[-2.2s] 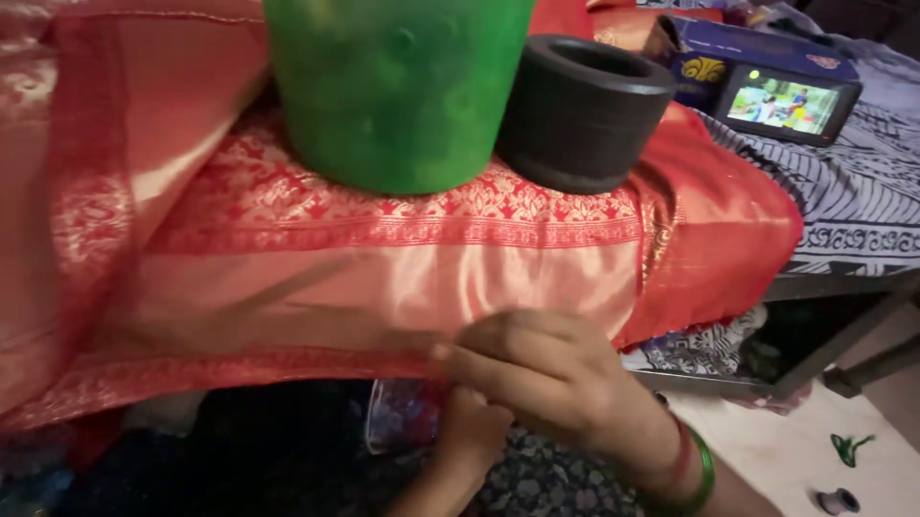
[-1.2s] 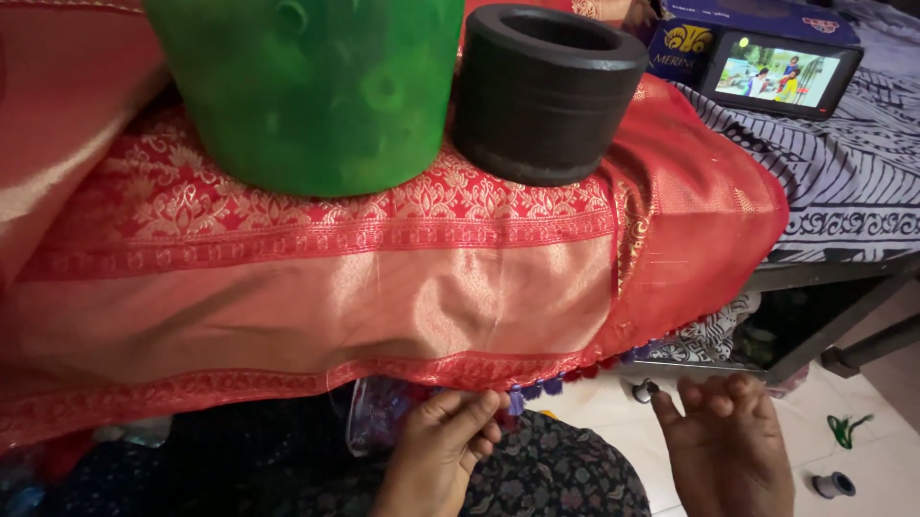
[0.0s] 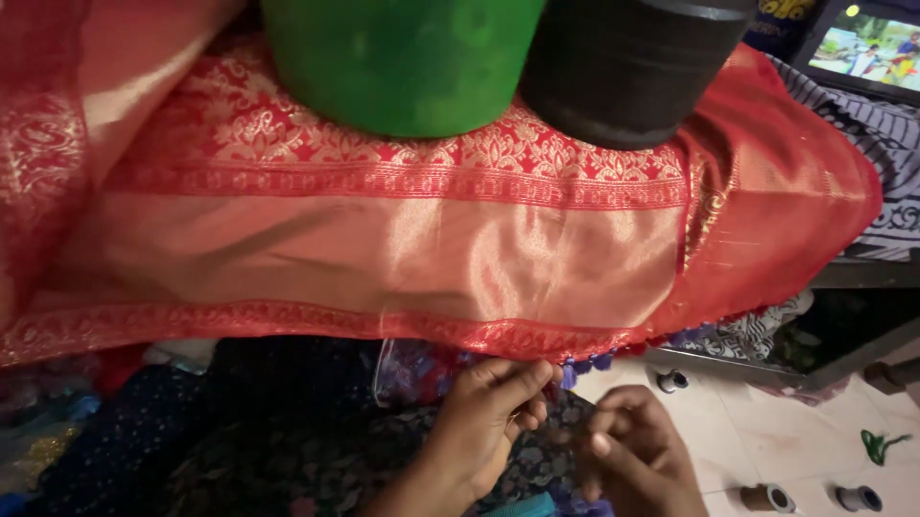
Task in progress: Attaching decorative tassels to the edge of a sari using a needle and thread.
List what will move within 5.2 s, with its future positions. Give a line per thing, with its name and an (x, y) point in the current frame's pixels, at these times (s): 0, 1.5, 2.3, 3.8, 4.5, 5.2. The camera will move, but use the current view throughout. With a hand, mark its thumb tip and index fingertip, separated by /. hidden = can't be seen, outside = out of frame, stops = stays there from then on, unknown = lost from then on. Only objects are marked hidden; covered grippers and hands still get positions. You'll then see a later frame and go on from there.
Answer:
left hand: (540, 368)/(553, 376) (549, 385)/(555, 399) (526, 381)/(531, 387) (514, 371)/(512, 367) (535, 383)/(535, 376) (528, 382)/(522, 371)
right hand: (598, 444)/(605, 409) (633, 467)/(632, 449) (535, 375)/(511, 362) (524, 359)/(505, 330) (578, 387)/(573, 371) (561, 391)/(523, 361)

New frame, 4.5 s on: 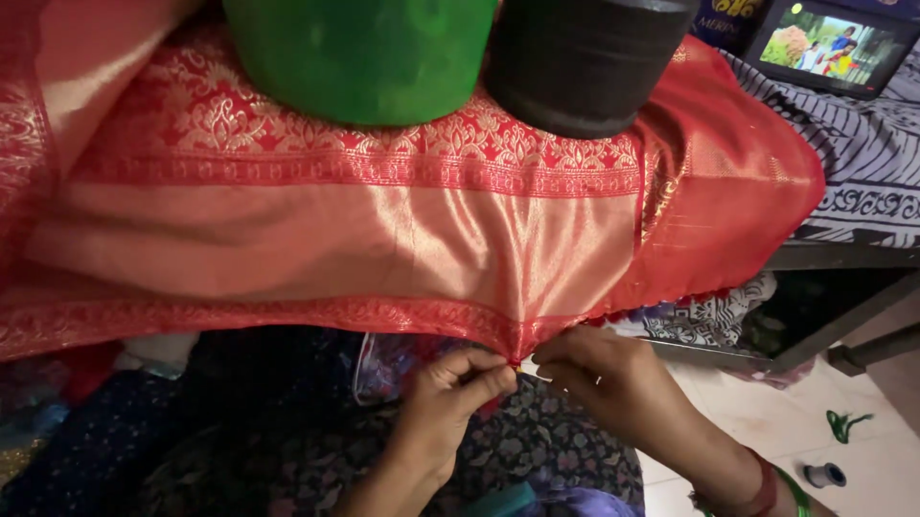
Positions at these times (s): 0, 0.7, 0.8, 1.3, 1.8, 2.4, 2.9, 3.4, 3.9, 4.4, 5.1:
red silk thread bundle: (492, 402) hidden hidden hidden hidden hidden (487, 384) (497, 386) (493, 378) (492, 376) hidden
left hand: (508, 376)/(508, 369) (501, 374)/(495, 364) (500, 371)/(494, 358) (500, 373)/(502, 373) (502, 374)/(501, 372) (509, 381)/(494, 373) (473, 338)/(489, 369) (493, 354)/(488, 372) (471, 355)/(477, 358) (480, 359)/(475, 349) (505, 378)/(500, 376)
right hand: (549, 378)/(544, 362) (528, 380)/(491, 352) (509, 368)/(484, 339) (521, 381)/(519, 351) (582, 392)/(587, 382) (525, 366)/(516, 370) (528, 366)/(517, 367) (522, 362)/(512, 365) (520, 360)/(514, 363) (516, 366)/(512, 361) (529, 364)/(531, 350)

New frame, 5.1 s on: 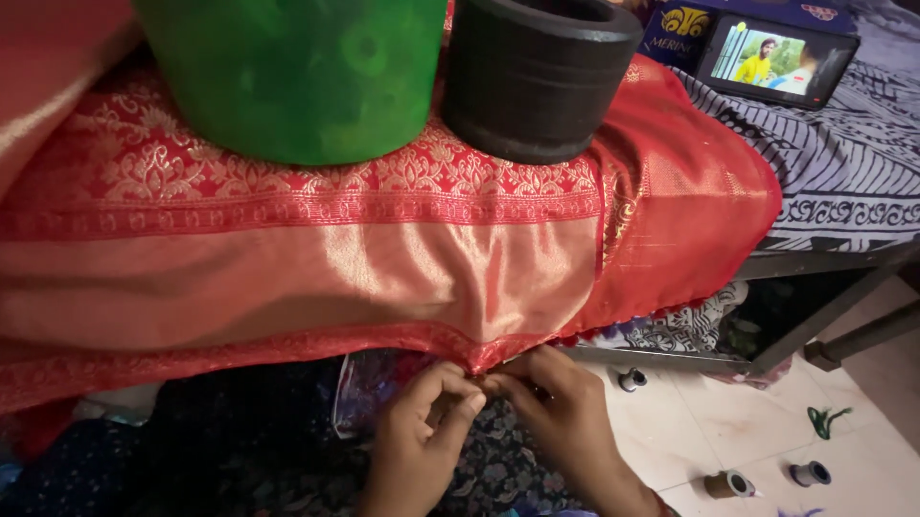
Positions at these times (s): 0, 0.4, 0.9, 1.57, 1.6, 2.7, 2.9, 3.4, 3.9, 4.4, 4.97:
left hand: (478, 402)/(473, 400) (491, 412)/(490, 403) (475, 403)/(471, 400) (483, 409)/(485, 402) (483, 409)/(484, 403) (484, 421)/(491, 400) (485, 402)/(493, 363) (464, 394)/(456, 397) (468, 387)/(465, 391) (491, 404)/(493, 393) (467, 394)/(473, 394)
right hand: (501, 386)/(503, 372) (527, 442)/(504, 412) (498, 410)/(484, 370) (507, 407)/(497, 386) (503, 414)/(495, 388) (499, 405)/(496, 398) (501, 404)/(500, 396) (528, 413)/(504, 388) (528, 411)/(510, 389) (535, 401)/(524, 382) (493, 400)/(482, 373)

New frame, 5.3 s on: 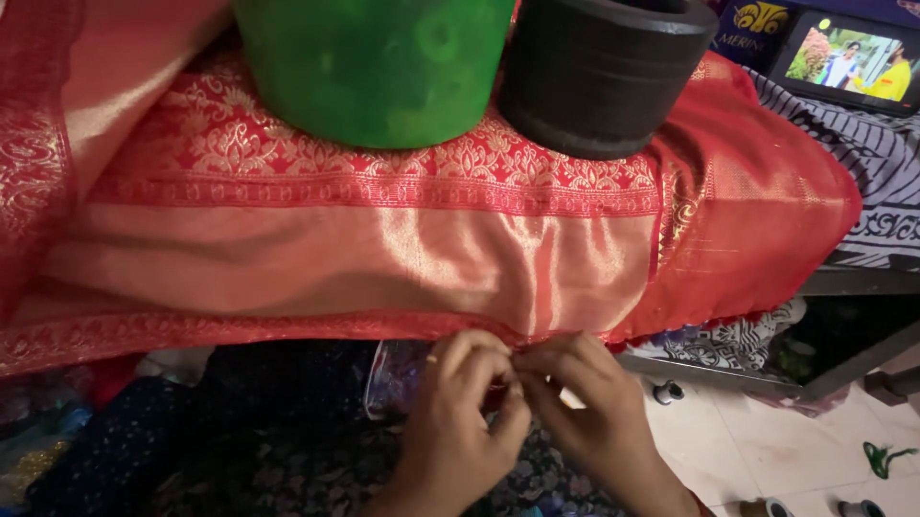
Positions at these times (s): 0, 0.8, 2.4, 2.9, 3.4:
left hand: (519, 386)/(507, 379) (507, 362)/(504, 365) (513, 361)/(510, 365) (486, 387)/(485, 388) (533, 347)/(537, 336)
right hand: (531, 385)/(526, 361) (567, 380)/(568, 375) unknown

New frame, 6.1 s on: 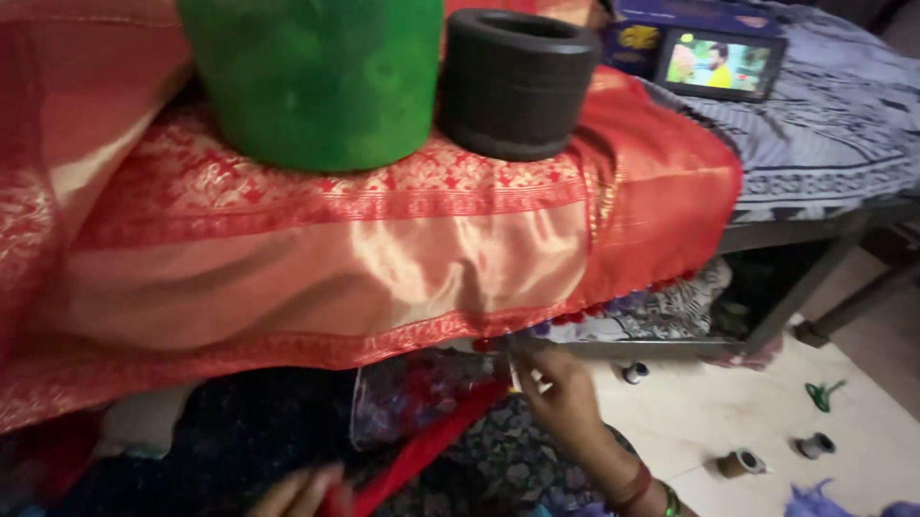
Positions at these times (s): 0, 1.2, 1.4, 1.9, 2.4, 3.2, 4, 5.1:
red and gold silk sari: (388, 244) (388, 244) (388, 244) (388, 244) (388, 244) (421, 203) (435, 187) (391, 183)
red silk thread bundle: (424, 445) (637, 392) (565, 400) (635, 443) (608, 421) (573, 393) hidden hidden
left hand: (334, 456)/(340, 441) (426, 465)/(418, 400) (516, 461)/(515, 387) (305, 509)/(308, 478) outside/(479, 488) (492, 326)/(501, 335) (481, 356)/(481, 350) (464, 336)/(490, 354)
right hand: (513, 378)/(507, 366) (636, 370)/(629, 359) (520, 460)/(512, 445) (831, 324)/(818, 333) (540, 464)/(531, 458) (583, 378)/(580, 364) (515, 371)/(504, 372) (491, 385)/(482, 377)

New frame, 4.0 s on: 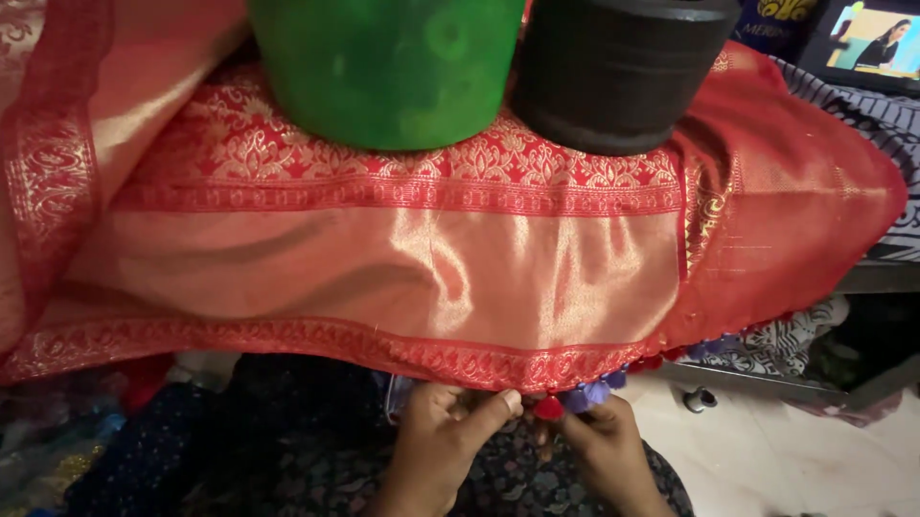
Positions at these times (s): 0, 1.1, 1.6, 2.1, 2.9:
red and gold silk sari: (453, 241) (369, 252) (382, 246) (419, 258) (416, 225)
left hand: (512, 400)/(514, 392) (495, 376)/(522, 402) (498, 376)/(515, 401) (517, 389)/(534, 379) (508, 369)/(534, 384)
right hand: (553, 410)/(540, 409) (523, 425)/(513, 411) (518, 407)/(528, 393) (542, 404)/(551, 387) (581, 358)/(589, 356)

